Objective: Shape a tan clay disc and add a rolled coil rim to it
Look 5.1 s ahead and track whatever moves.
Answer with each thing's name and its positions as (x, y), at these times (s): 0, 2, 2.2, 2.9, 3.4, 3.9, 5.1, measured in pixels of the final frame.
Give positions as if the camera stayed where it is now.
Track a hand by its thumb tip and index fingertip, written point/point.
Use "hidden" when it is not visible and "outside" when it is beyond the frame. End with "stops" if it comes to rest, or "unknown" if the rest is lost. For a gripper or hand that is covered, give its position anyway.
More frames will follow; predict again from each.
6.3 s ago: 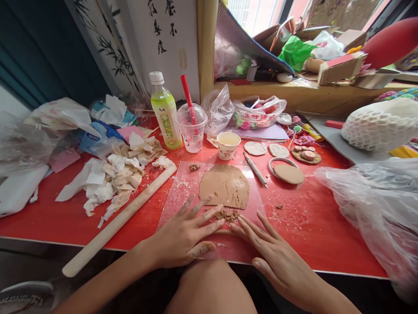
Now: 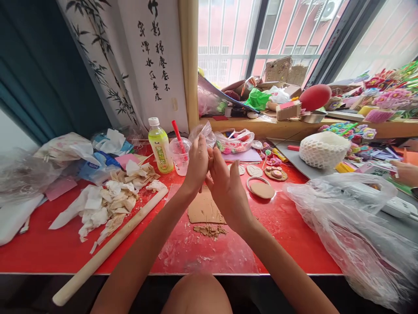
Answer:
tan clay coil: hidden (205, 192) (205, 188) (205, 178) (219, 179) (222, 187) (209, 248)
left hand: (204, 136)/(209, 136) (206, 144)/(207, 116) (207, 144)/(209, 116) (190, 144)/(206, 154) (222, 182)/(222, 178) (219, 190)/(222, 183) (196, 265)/(211, 247)
right hand: (228, 163)/(210, 147) (225, 138)/(205, 121) (230, 141)/(211, 121) (211, 157)/(213, 138) (227, 175)/(225, 161) (234, 184)/(227, 186) (232, 275)/(221, 244)

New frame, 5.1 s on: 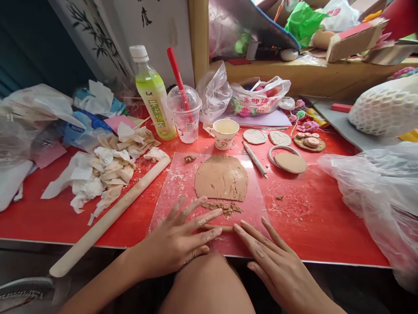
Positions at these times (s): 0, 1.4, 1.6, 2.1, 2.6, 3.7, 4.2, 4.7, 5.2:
tan clay coil: (221, 229) (236, 226) (236, 226) (236, 226) (236, 225) (234, 219) (230, 220) (230, 215) (231, 215)
left hand: (205, 244)/(223, 228) (218, 250)/(241, 227) (219, 246)/(242, 226) (212, 244)/(235, 222) (216, 245)/(238, 220) (208, 250)/(228, 223) (211, 248)/(229, 216) (201, 254)/(221, 225) (200, 244)/(217, 218)
right hand: (247, 257)/(237, 228) (268, 235)/(277, 195) (267, 234)/(279, 195) (265, 234)/(269, 199) (262, 235)/(263, 198) (257, 252)/(249, 212) (267, 240)/(267, 201) stops

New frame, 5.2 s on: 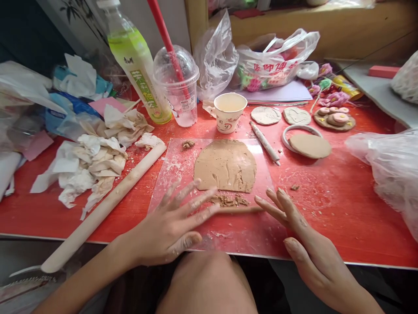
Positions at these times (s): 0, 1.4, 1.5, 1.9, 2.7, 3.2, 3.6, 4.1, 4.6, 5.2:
tan clay coil: (235, 210) (245, 223) (243, 217) (241, 223) (237, 223) (238, 232) (243, 238) (247, 239) (243, 235) (242, 231)
left hand: (199, 242)/(219, 213) (220, 249)/(245, 219) (220, 247)/(244, 218) (230, 224)/(236, 221) (176, 196)/(181, 183) (175, 198)/(180, 185) (175, 198)/(178, 185) (179, 200)/(180, 187) stops
right hand: (280, 236)/(280, 193) (274, 240)/(269, 198) (275, 239)/(269, 198) (269, 237)/(257, 203) (271, 250)/(265, 213) (284, 260)/(280, 216) (282, 284)/(281, 234) (279, 282)/(284, 235) (286, 280)/(308, 242) (278, 275)/(289, 232)

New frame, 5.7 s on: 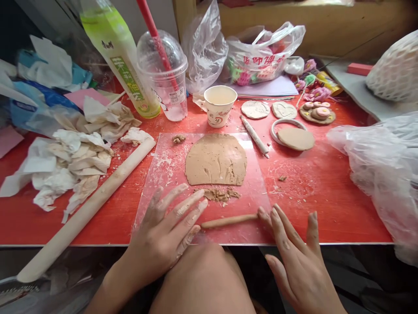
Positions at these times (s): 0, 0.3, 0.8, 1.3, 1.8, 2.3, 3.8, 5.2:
left hand: (191, 223)/(204, 205) (178, 219)/(188, 198) (162, 211)/(170, 190) (163, 210)/(167, 189) (161, 207)/(163, 190) (154, 205)/(159, 188) (126, 199)/(135, 193) (125, 199)/(132, 192)
right hand: (264, 249)/(270, 217) (257, 231)/(263, 197) (247, 274)/(257, 216) (249, 263)/(251, 208) (230, 259)/(237, 213) (233, 264)/(237, 221) (212, 275)/(220, 231) (197, 264)/(207, 229)

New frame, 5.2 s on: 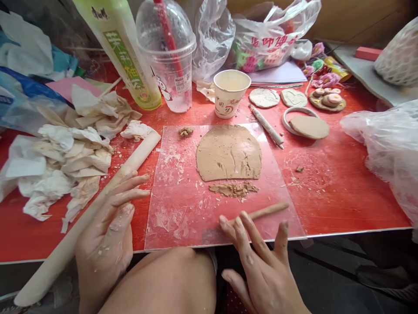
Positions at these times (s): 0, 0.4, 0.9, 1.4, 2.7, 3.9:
right hand: (223, 267)/(237, 229) (227, 255)/(241, 219) (219, 250)/(219, 216) (221, 240)/(224, 205) (240, 259)/(242, 226) (248, 270)/(262, 218)

